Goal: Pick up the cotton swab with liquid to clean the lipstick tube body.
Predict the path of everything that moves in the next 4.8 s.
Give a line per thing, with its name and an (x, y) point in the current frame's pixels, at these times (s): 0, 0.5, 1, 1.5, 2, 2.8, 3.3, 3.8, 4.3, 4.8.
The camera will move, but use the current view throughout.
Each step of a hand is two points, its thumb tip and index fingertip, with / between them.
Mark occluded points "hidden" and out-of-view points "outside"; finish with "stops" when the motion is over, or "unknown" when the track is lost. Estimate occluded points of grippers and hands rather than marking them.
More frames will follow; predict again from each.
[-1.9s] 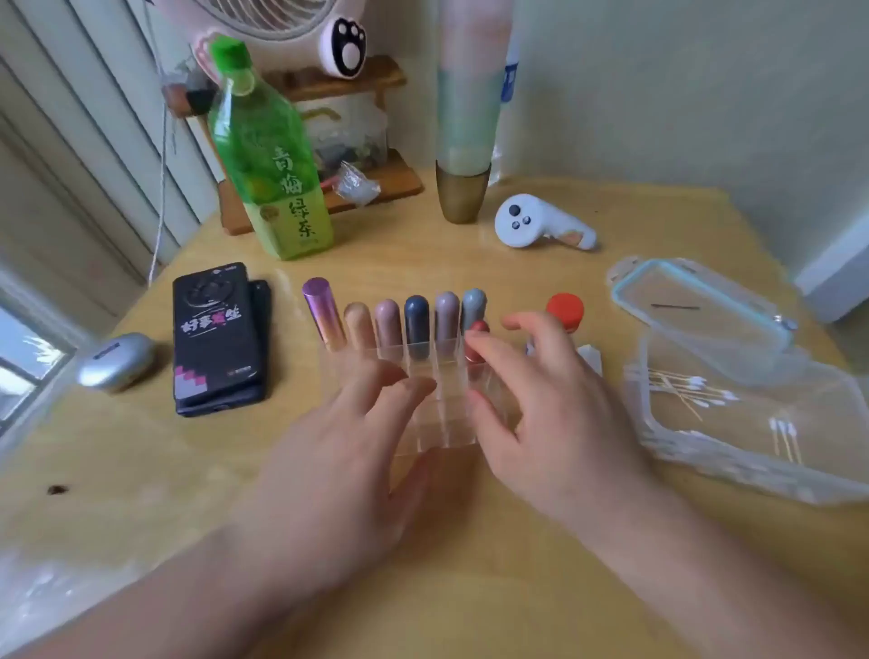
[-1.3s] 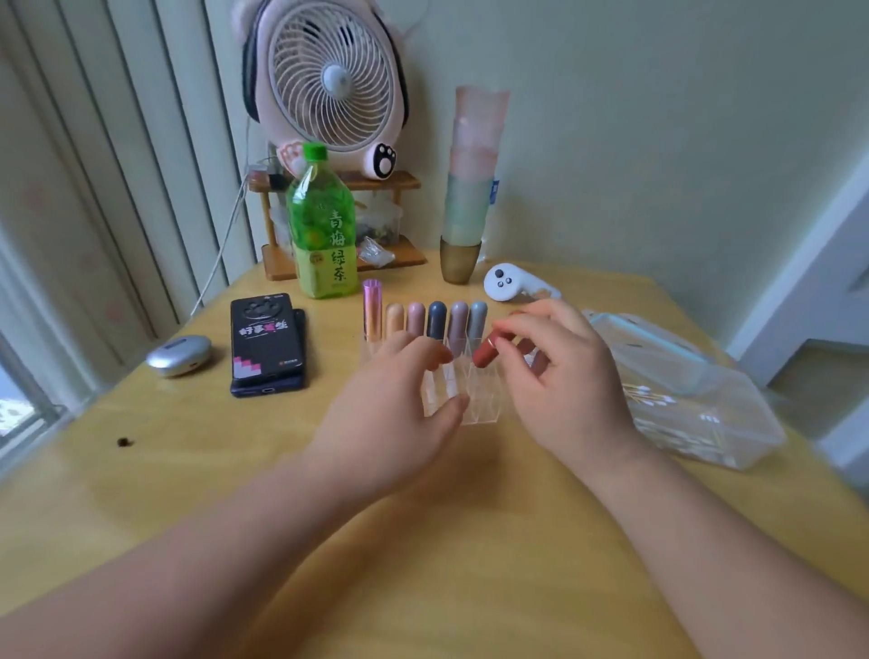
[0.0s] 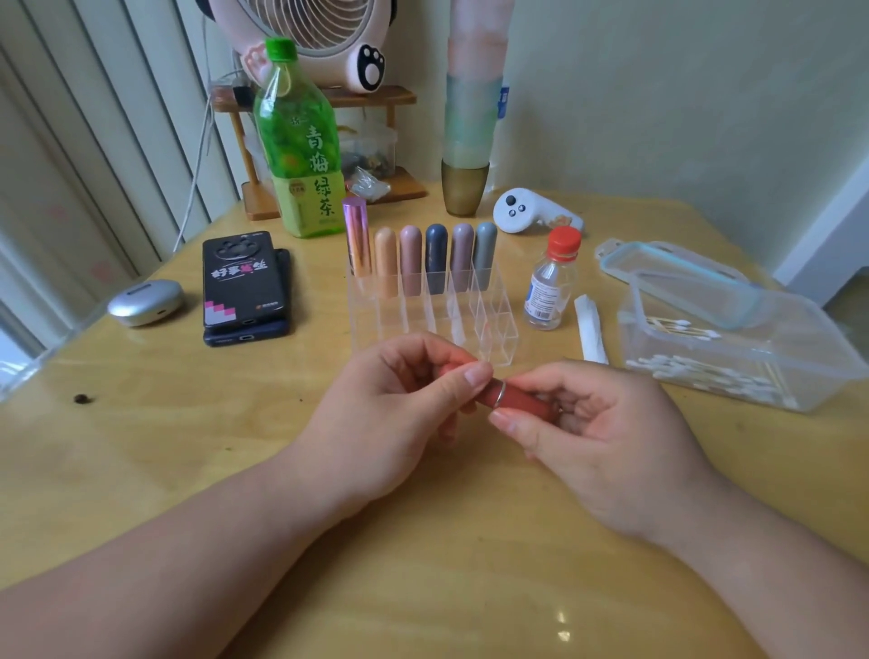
red lipstick tube: (527, 404) (581, 361) (571, 378) (555, 386) (555, 396) stops
red lipstick cap: (472, 385) (480, 377) (489, 407) (494, 400) (495, 396) (477, 405) (488, 404) stops
white tissue sheet: (589, 330) (589, 330) (589, 330) (589, 330) (589, 330) (587, 309) (585, 293) (548, 387) (548, 559) (542, 513)
left hand: (491, 367)/(484, 382) (477, 407)/(457, 367) (504, 432)/(503, 394) (501, 423)/(501, 400) (511, 414)/(512, 398) (513, 406)/(508, 364) (548, 399)/(489, 318) (572, 411)/(578, 389) (592, 567)/(574, 503) (571, 570)/(532, 529)
right hand: (497, 420)/(495, 398) (569, 379)/(577, 380) (556, 397)/(566, 390) (537, 415)/(551, 406) (610, 419)/(575, 392) (575, 338)/(592, 345) (597, 318)/(600, 304) (600, 454)/(634, 456) (579, 549)/(553, 483) (570, 539)/(588, 534)

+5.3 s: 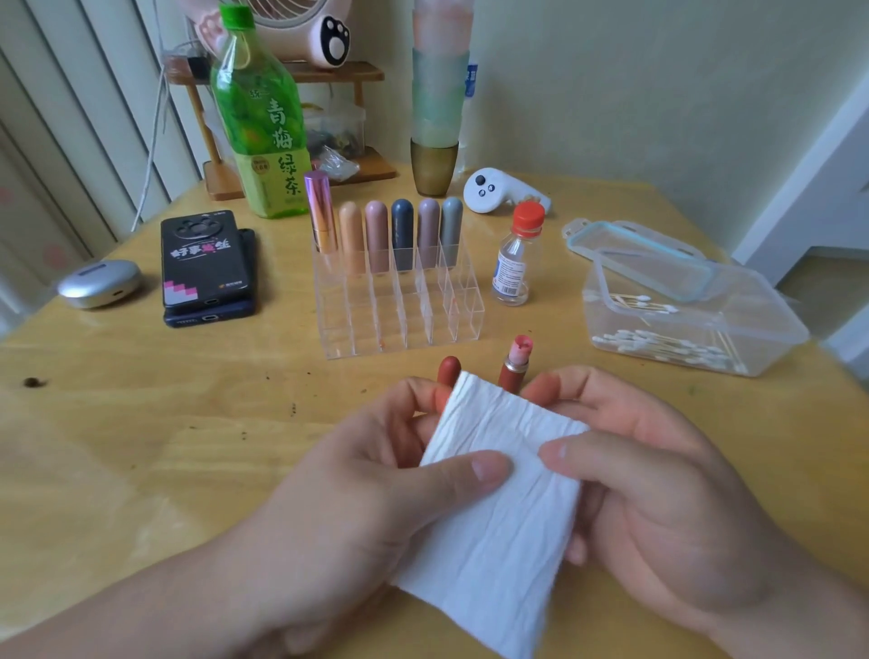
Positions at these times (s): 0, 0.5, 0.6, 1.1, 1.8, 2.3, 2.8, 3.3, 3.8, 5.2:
white tissue sheet: (492, 514) (515, 483) (514, 479) (600, 437) (519, 528) (515, 496) stops
folded white tissue strip: hidden (394, 393) (398, 383) (339, 419) (385, 440) (430, 451) (560, 267) (541, 291) stops
left hand: (499, 482)/(478, 439) (465, 391)/(475, 405) (466, 397)/(474, 400) (342, 323)/(351, 394) (426, 358)/(450, 420) (410, 352)/(476, 447) (505, 442)/(503, 425) (499, 466)/(504, 409) (475, 493)/(497, 461) (528, 192)/(521, 192)
right hand: (547, 458)/(526, 421) (548, 387)/(508, 422) (546, 377)/(522, 420) (625, 338)/(591, 378) (525, 463)/(553, 460) (460, 469)/(448, 445) (588, 223)/(606, 215) (584, 205)/(597, 176) (635, 307)/(643, 305) (629, 239)/(640, 221)

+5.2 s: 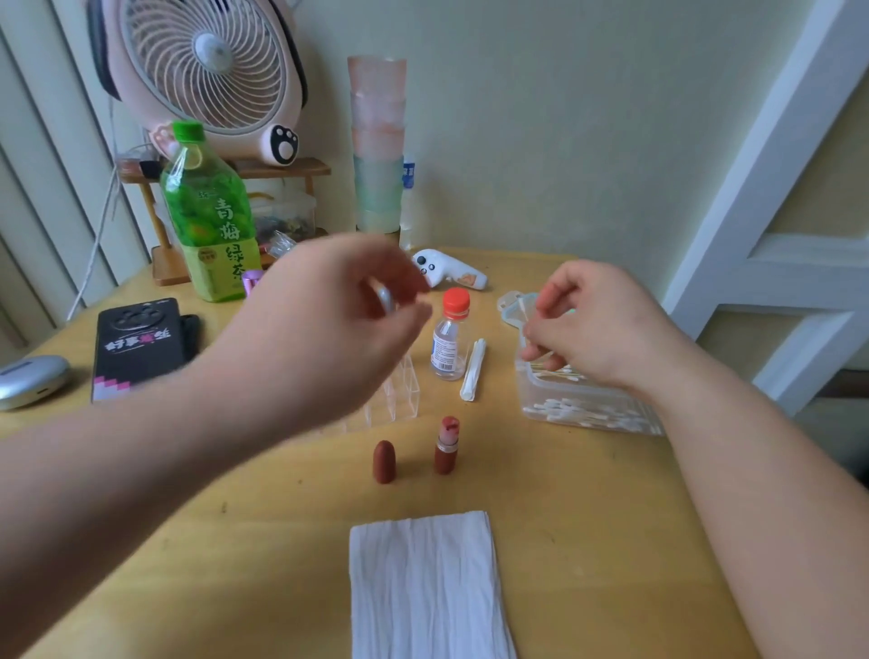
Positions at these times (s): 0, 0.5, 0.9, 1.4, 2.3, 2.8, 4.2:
cotton swab: (527, 323) (507, 305) (520, 300) (526, 257) (475, 515) (430, 542) (386, 490)
red bottle cap: (456, 300) (459, 306) (465, 294) (439, 301) (456, 539) (436, 547) (400, 506)
left hand: (431, 302)/(425, 302) (471, 290)/(488, 266) (468, 302)/(466, 295) (435, 299)/(458, 295) (459, 593)/(472, 518) (442, 531)/(457, 547) (417, 586)/(440, 527)
right hand: (538, 324)/(544, 310) (524, 323)/(525, 316) (536, 320)/(533, 311) (535, 283)/(539, 275) (487, 473)/(447, 470) (392, 495)/(333, 392) (434, 339)/(471, 267)

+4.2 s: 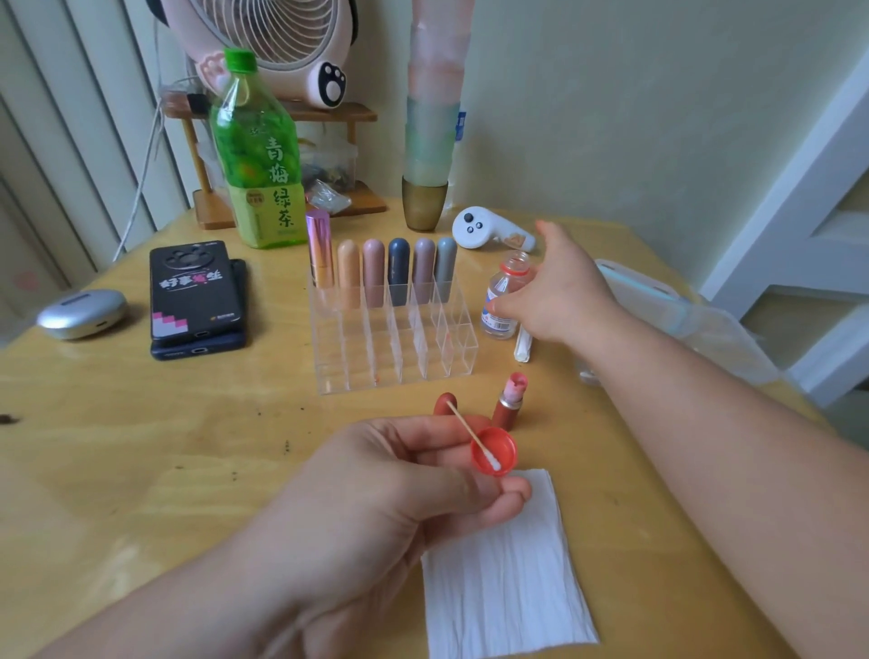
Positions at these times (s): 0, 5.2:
cotton swab: (474, 436) (490, 472)
red bottle cap: (494, 452) (509, 491)
small clear bottle with label: (505, 298) (607, 419)
left hand: (515, 532)/(530, 477) (486, 558)/(517, 512)
right hand: (493, 295)/(535, 221) (621, 451)/(626, 333)

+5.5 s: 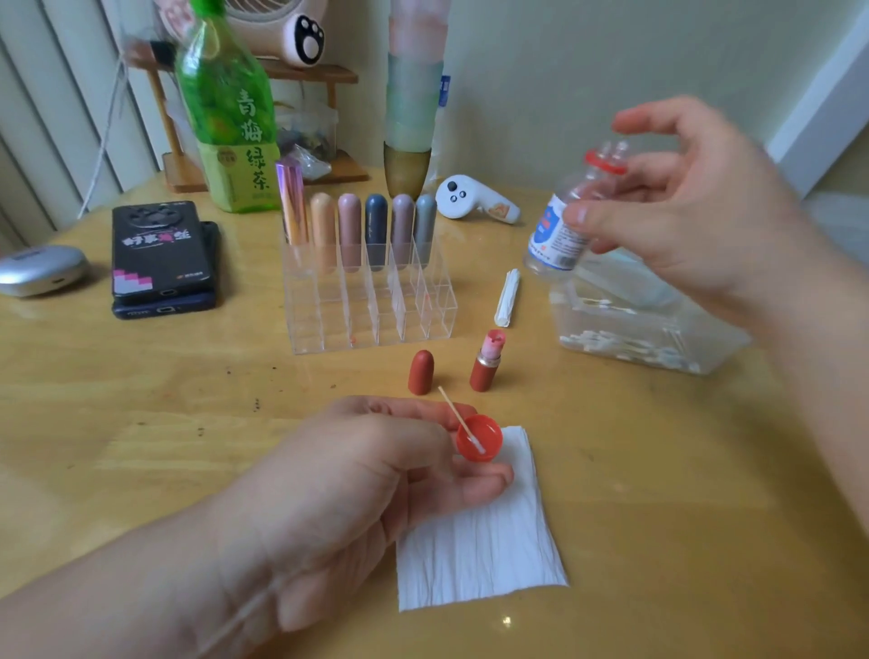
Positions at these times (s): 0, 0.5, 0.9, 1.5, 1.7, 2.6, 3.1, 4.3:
red lipstick cap: (421, 371) (421, 371) (421, 371) (421, 371) (421, 371) (421, 371) (405, 368) (399, 370)
white tissue sheet: (478, 530) (478, 530) (478, 530) (478, 530) (478, 530) (478, 530) (445, 538) (495, 508)
cotton swab: (462, 420) (453, 410) (449, 402) (467, 426) (478, 425) (524, 394) (545, 380) (545, 380)
red bottle cap: (478, 438) (473, 427) (471, 419) (491, 436) (501, 434) (550, 380) stops
small clear bottle with label: (573, 217) (483, 265) stops
left hand: (473, 535)/(510, 475) (385, 312)/(488, 426) (369, 299)/(485, 418) (420, 324)/(507, 436) (435, 325)/(510, 433) (434, 382)/(430, 332) (415, 362)/(394, 358) (422, 382)/(420, 369)
right hand: (566, 226)/(612, 139) (469, 268)/(489, 189) (479, 389)/(496, 326) (461, 446)/(474, 377) (478, 446)/(482, 379) (531, 382)/(544, 338) outside/(407, 530) (500, 531)/(496, 516)

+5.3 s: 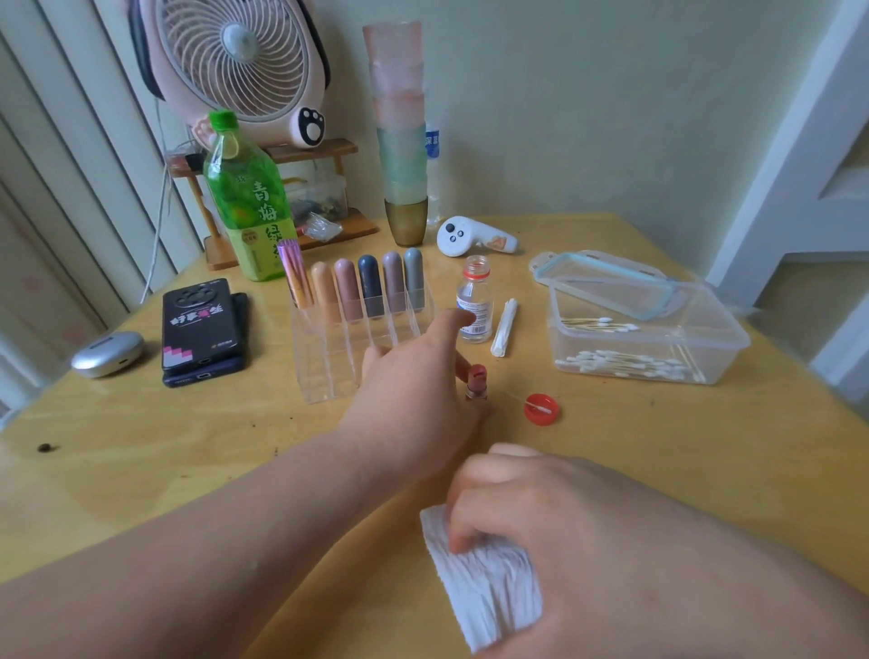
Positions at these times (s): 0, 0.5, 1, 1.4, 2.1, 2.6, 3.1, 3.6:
red lipstick tube: (477, 385) (460, 400) (447, 411) (434, 413) (435, 416) (454, 416) (436, 412) (436, 412)
white tissue sheet: (496, 566) (505, 581) (505, 581) (505, 581) (505, 581) (505, 581) (505, 581) (523, 472)
left hand: (492, 395)/(474, 307) (503, 421)/(428, 280) (465, 413)/(455, 393) (449, 421)/(449, 414) (474, 425)/(458, 384) (423, 439)/(410, 402) (405, 414)/(398, 378) (398, 422)/(420, 394)

